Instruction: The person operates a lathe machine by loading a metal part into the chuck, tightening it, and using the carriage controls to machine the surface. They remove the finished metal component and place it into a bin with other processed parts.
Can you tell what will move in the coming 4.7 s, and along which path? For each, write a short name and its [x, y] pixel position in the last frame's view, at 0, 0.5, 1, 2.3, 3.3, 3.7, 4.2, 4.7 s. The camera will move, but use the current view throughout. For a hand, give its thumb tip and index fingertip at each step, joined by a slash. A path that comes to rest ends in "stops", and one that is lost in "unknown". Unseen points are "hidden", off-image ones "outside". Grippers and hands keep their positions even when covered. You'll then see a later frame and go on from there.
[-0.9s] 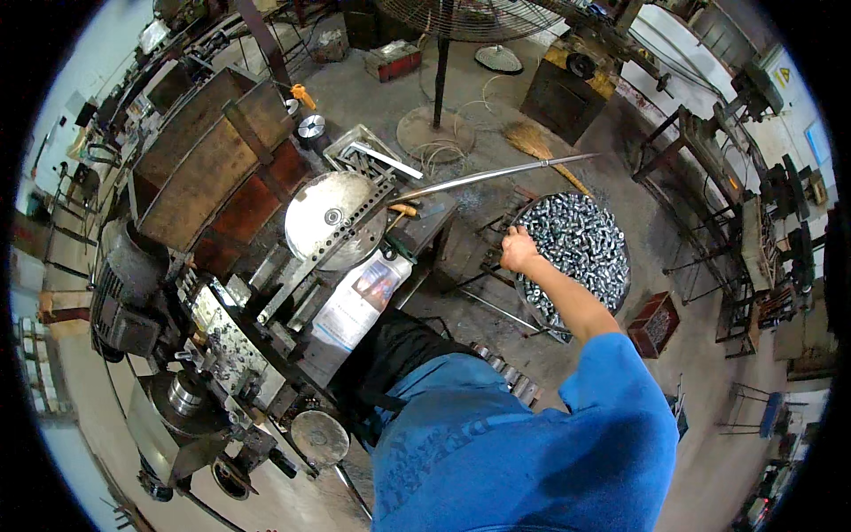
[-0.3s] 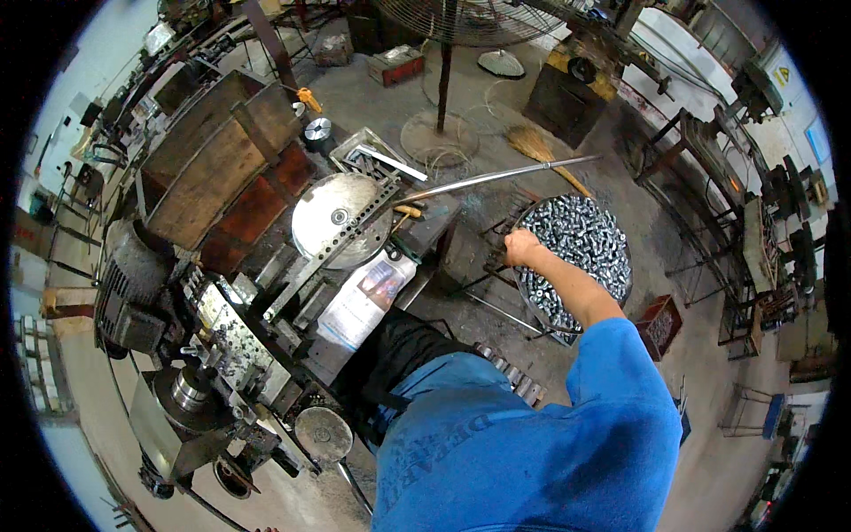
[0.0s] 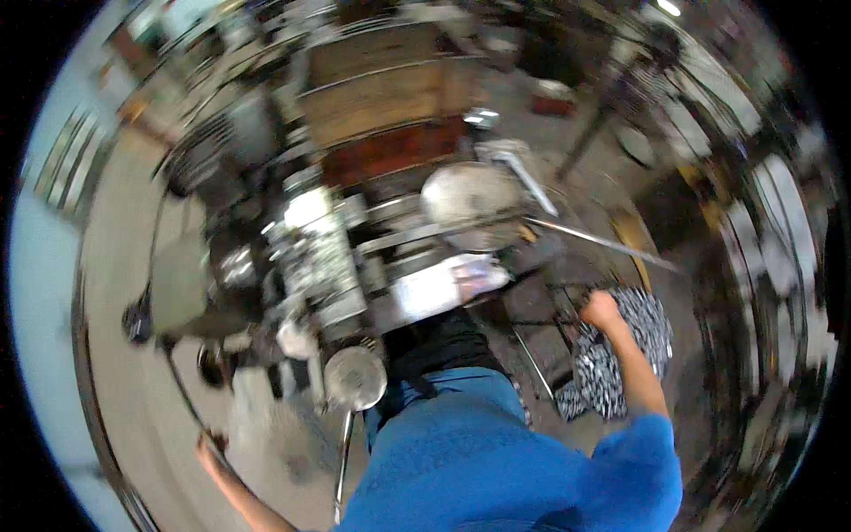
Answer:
small metal part: [589, 303] [261, 267] [263, 256] stops
long black chuck lever: [199, 420] [187, 446] [175, 434] [180, 456] stops
steel carriage feed lever with large disc: [598, 241] [598, 241] [598, 241] [619, 256] [562, 284] [563, 280] [603, 237] [609, 239]
steel cross-slide lever with small disc: [343, 463] [343, 463] [343, 463] [343, 463] [350, 444] [347, 445] [341, 463] [341, 463]
left hand: [199, 430]/[204, 428] [206, 434]/[209, 432] [242, 461]/[235, 467] [282, 392]/[275, 387] [362, 460]/[359, 452] [360, 461]/[359, 452] [282, 394]/[269, 393] [291, 382]/[283, 386]
right hand: [581, 310]/[587, 306] [306, 284]/[295, 272] [281, 273]/[278, 263] [523, 228]/[521, 217] [583, 335]/[589, 325] [584, 322]/[596, 312] [569, 257]/[579, 221] [526, 266]/[523, 245]

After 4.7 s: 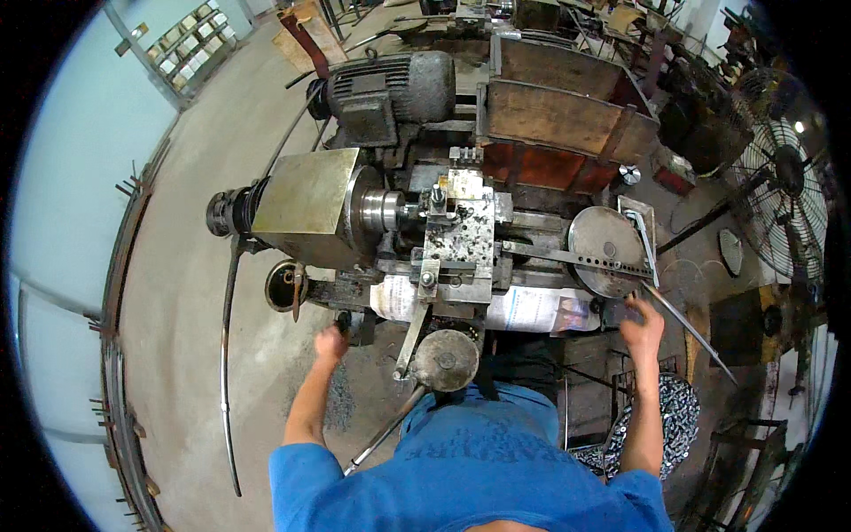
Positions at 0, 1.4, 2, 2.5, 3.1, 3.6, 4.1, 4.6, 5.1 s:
small metal part: [411, 210] [567, 67] hidden hidden hidden hidden hidden hidden hidden
small metal part: hidden hidden [669, 394] [668, 379] [480, 320] [443, 313] [414, 206] [395, 205] [411, 201]
long black chuck lever: [225, 359] [256, 324] [253, 287] [253, 346] [248, 400] [248, 400] [248, 400] [256, 352] [217, 343]
left hand: [351, 330]/[341, 330] [269, 342]/[268, 344] [257, 341]/[256, 340] [264, 349]/[261, 351] [457, 314]/[474, 329] [437, 312]/[440, 327] [264, 339]/[250, 319] [272, 394]/[265, 394] [228, 359]/[219, 347]
right hand: [626, 323]/[630, 304] [552, 110]/[555, 88] [657, 393]/[664, 390] [663, 388]/[671, 383] [518, 358]/[493, 332] [473, 355]/[450, 329] [430, 229]/[428, 220] [398, 209]/[412, 201] [416, 215]/[413, 200]

